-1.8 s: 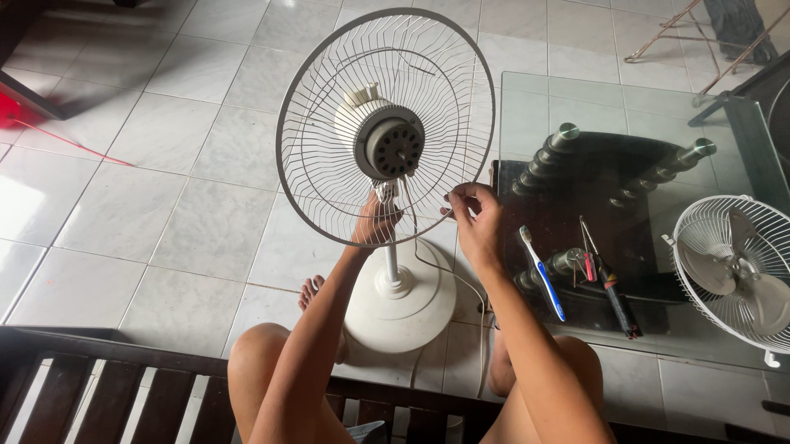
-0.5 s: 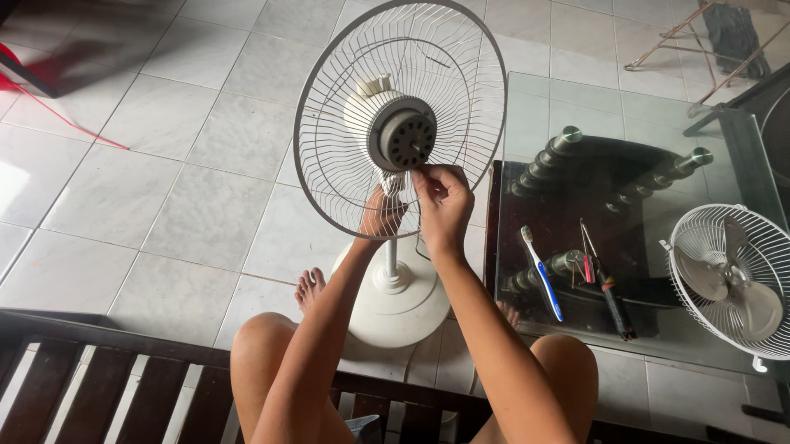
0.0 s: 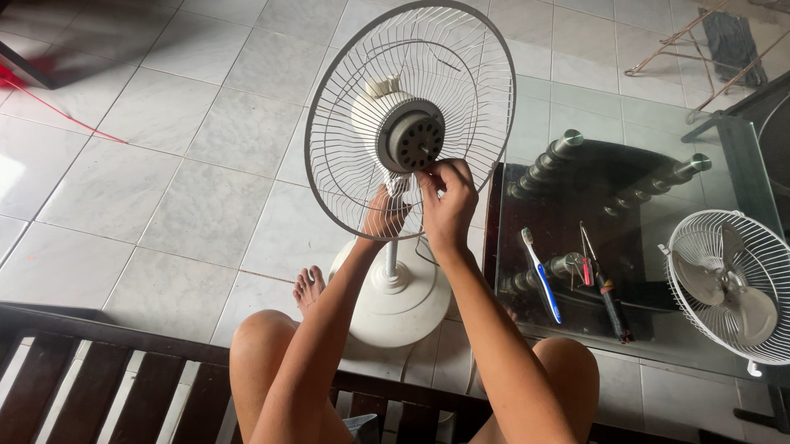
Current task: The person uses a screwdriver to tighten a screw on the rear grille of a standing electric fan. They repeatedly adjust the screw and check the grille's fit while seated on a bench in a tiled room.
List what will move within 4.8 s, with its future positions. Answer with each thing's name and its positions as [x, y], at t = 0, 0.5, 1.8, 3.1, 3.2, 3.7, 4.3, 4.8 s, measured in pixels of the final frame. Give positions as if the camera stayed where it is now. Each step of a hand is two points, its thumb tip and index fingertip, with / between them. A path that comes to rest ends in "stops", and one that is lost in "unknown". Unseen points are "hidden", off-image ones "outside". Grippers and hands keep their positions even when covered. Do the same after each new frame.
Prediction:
left hand: [414, 203]/[410, 204] [413, 203]/[407, 203] [411, 206]/[410, 184] [411, 207]/[404, 210] [411, 206]/[405, 204] [411, 202]/[409, 185] [413, 204]/[409, 199] [410, 205]/[407, 202]

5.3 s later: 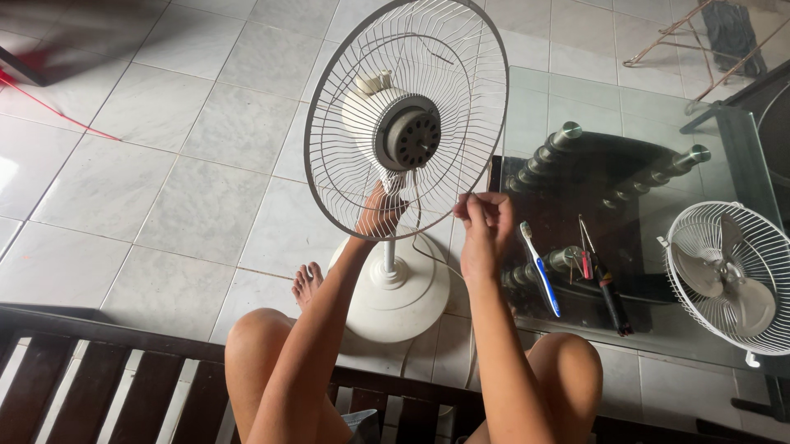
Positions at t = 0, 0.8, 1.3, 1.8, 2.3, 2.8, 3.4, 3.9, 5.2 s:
small metal screw: [467, 199] [439, 213] [446, 219] [444, 213] [434, 214] [432, 213] [434, 213] [456, 189] [409, 174]
left hand: [412, 204]/[404, 204] [414, 215]/[409, 203] [417, 218]/[416, 201] [421, 213]/[415, 198] [403, 195]/[388, 163] [390, 180]/[392, 168] [394, 194]/[395, 166] [407, 184]/[377, 139] [399, 186]/[360, 132]
right hand: [471, 199]/[475, 195] [442, 214]/[436, 215] [451, 221]/[444, 223] [450, 214]/[445, 215] [439, 214]/[434, 215] [438, 213]/[433, 214] [442, 215]/[433, 218] [452, 196]/[451, 186] [408, 173]/[418, 174]

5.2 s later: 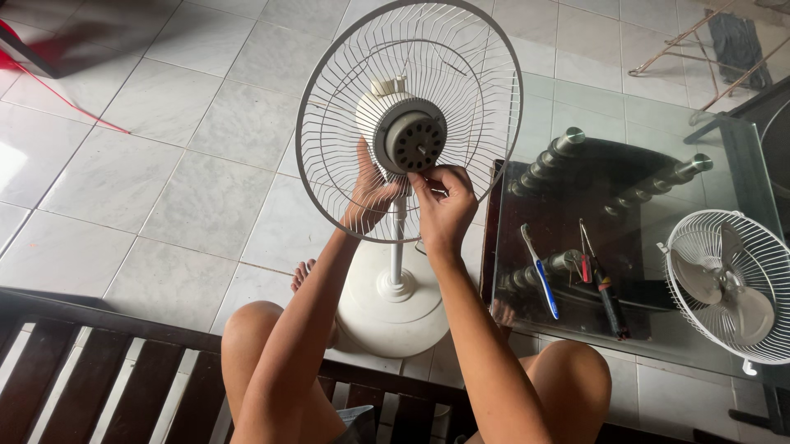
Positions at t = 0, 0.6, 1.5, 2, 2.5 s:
white standing fan with rear wire grille: [411, 139] [419, 143] [423, 146] stops
small metal screw: [412, 174] [421, 178] [425, 181] stops
left hand: [402, 186]/[365, 132] [411, 184]/[372, 133] [415, 186]/[372, 137] [413, 190]/[369, 138] [419, 186]/[377, 136]

